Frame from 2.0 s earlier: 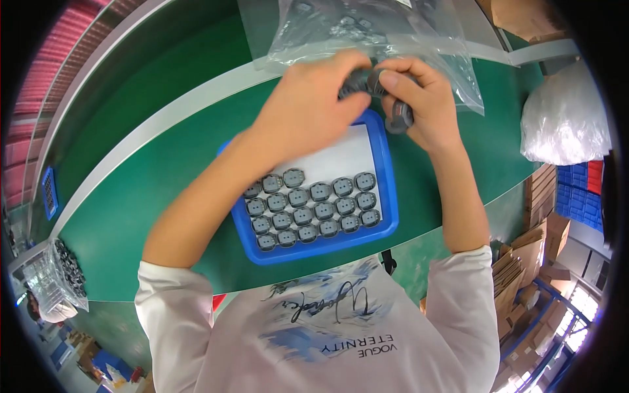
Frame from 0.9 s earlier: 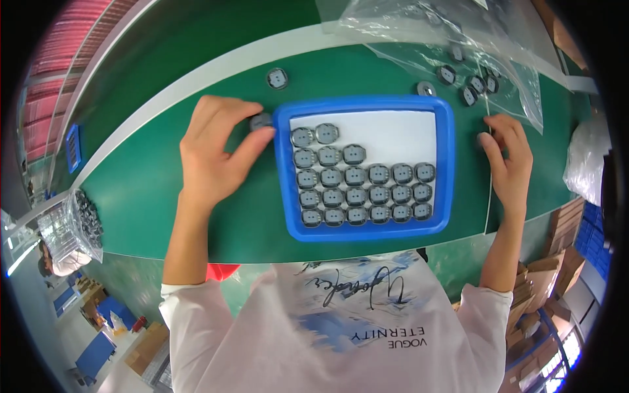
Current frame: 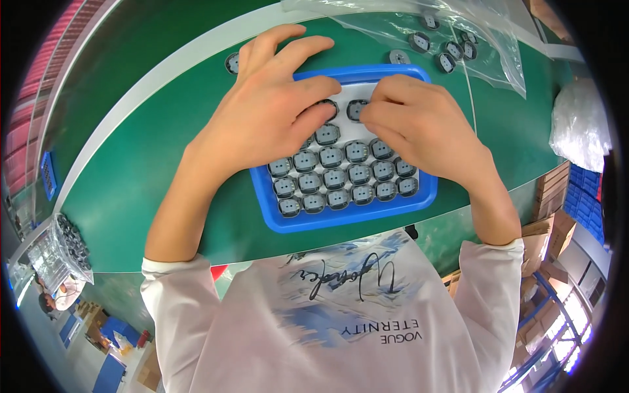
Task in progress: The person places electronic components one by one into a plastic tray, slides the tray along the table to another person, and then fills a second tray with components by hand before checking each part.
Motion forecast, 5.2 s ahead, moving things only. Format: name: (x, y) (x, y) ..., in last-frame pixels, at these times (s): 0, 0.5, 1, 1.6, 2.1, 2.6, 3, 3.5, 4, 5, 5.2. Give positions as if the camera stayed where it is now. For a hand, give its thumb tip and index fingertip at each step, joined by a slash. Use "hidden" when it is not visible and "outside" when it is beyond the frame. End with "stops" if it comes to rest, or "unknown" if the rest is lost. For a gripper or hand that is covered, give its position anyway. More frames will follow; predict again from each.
gray oval electronic component: (358, 110) (349, 123) (350, 129) stops
gray oval electronic component: (234, 63) (234, 63) (234, 63) (232, 69) (210, 96) (211, 91) (352, 98) (360, 99) (367, 111) (362, 111) (357, 111)
gray oval electronic component: (399, 58) (399, 58) (399, 58) (391, 52) (458, 121) (454, 113) (377, 106) (377, 112) (374, 117) (375, 126) (375, 126)
gray oval electronic component: (446, 63) (446, 63) (446, 63) (446, 63) (446, 63) (446, 63) (446, 63) (446, 63) (446, 63) (448, 70) (444, 79)
left hand: (319, 107)/(328, 95) (304, 106)/(321, 99) (314, 105)/(313, 98) (253, 75)/(259, 58) (205, 103)/(206, 82) (215, 103)/(209, 84) (345, 111)/(369, 91) (352, 93)/(369, 78) (376, 104)/(382, 94) (351, 103)/(361, 99) (345, 104)/(355, 98)
right hand: (375, 127)/(371, 118) (358, 119)/(353, 106) (350, 124)/(359, 118) (383, 44)/(395, 43) (454, 133)/(456, 117) (458, 129)/(461, 124) (402, 123)/(400, 116) (404, 120)/(403, 107) (398, 118)/(405, 117) (448, 75)/(454, 59) (450, 93)/(456, 76)

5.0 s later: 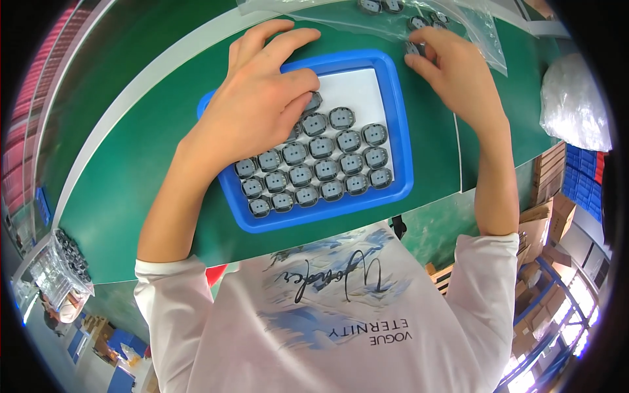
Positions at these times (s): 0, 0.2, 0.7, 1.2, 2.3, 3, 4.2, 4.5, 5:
gray oval electronic component: (311, 101) (306, 102) (296, 101) (296, 101) (296, 101) hidden hidden hidden hidden
gray oval electronic component: (415, 48) (413, 59) (374, 76) (337, 91) (336, 93) (336, 93) (336, 93) (336, 93) hidden
gray oval electronic component: (419, 24) (419, 24) (419, 24) (419, 24) (419, 24) (419, 24) (374, 88) (373, 94) (381, 98)
left hand: (299, 94)/(308, 88) (293, 96)/(301, 89) (242, 100)/(253, 85) (219, 112)/(232, 99) (282, 122)/(289, 93) (347, 140)/(370, 115) (340, 144)/(361, 103) (345, 145)/(365, 103) (366, 161)/(386, 127)
right hand: (407, 50)/(412, 31) (415, 71)/(421, 51) (378, 87)/(373, 53) (340, 90)/(340, 76) (400, 28)/(403, 28) (454, 33)/(457, 24) (401, 91)/(387, 59) (388, 96)/(378, 79) (400, 87)/(390, 65)

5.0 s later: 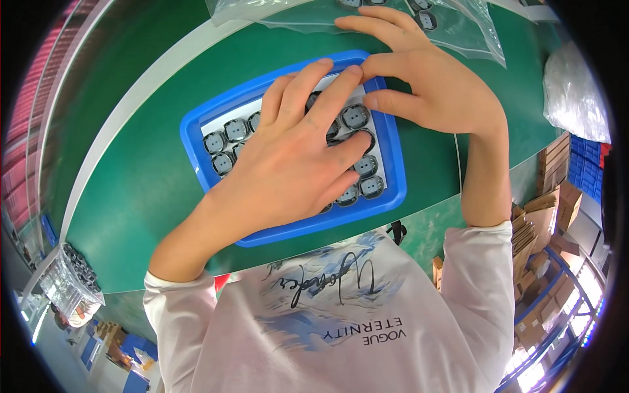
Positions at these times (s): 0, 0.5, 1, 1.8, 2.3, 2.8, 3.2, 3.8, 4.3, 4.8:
gray oval electronic component: hidden hidden hidden hidden hidden (383, 15) (388, 18) (380, 10) (381, 10) (341, 96)
left hand: (344, 180)/(362, 146) (361, 155)/(363, 130) (379, 137)/(372, 117) (370, 115)/(373, 103) (372, 125)/(375, 112) (358, 139)/(380, 133) (362, 120)/(378, 114) (361, 118)/(371, 113) (359, 143)/(381, 140) (168, 119)/(170, 108)
right hand: (373, 104)/(363, 79) (373, 74)/(366, 62) (408, 35)/(407, 23) (421, 27)/(420, 18) (403, 22)/(406, 12) (393, 15)/(401, 18) (403, 28)/(408, 23) (398, 24)/(403, 19) (398, 25)/(403, 20) (358, 104)/(358, 100)

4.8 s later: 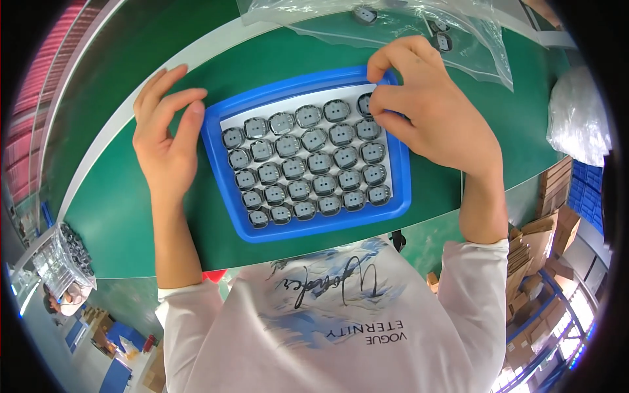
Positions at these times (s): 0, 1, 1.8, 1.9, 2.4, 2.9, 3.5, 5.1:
left hand: (197, 106)/(201, 96) (204, 106)/(204, 97) (213, 112)/(211, 101) (227, 120)/(228, 105) (210, 138)/(225, 125) (215, 136)/(231, 122) (229, 139)/(240, 124) (252, 139)/(264, 117)
right hand: (384, 114)/(386, 110) (370, 102)/(368, 92) (361, 111)/(365, 93) (356, 111)/(354, 91) (334, 120)/(318, 99) (328, 122)/(313, 100) (324, 182)/(313, 152) (304, 129)/(289, 118)

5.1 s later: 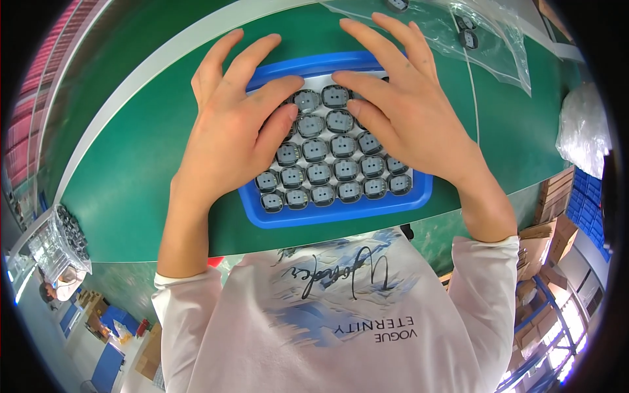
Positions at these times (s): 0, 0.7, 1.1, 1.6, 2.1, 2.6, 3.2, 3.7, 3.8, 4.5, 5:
left hand: (279, 110)/(296, 86) (324, 102)/(339, 84) (315, 101)/(330, 83) (323, 103)/(335, 83) (330, 122)/(344, 108) (329, 143)/(335, 129) (327, 99)/(343, 82) (338, 103)/(352, 86) (338, 103)/(351, 86) (208, 131)/(209, 115) (205, 133)/(208, 120)
right hand: (344, 101)/(332, 86) (379, 96)/(380, 83) (367, 137)/(379, 134) (380, 100)/(380, 81) (376, 89)/(378, 71) (377, 93)/(382, 70) (403, 86)/(401, 72) (409, 92)/(411, 81) (411, 92)/(415, 79) (409, 159)/(413, 124) (397, 180)/(404, 140)

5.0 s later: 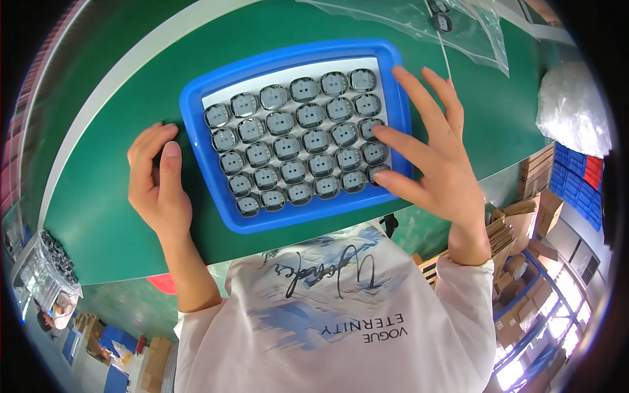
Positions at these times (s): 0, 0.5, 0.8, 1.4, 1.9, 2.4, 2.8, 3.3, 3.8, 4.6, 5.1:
right hand: (380, 177)/(385, 133) (358, 190)/(354, 148) (347, 197)/(347, 150) (346, 183)/(342, 138) (351, 211)/(351, 169) (337, 225)/(344, 175) (336, 228)/(346, 179) (350, 230)/(356, 188) (359, 206)/(373, 165) (347, 209)/(368, 162) (362, 213)/(371, 186)

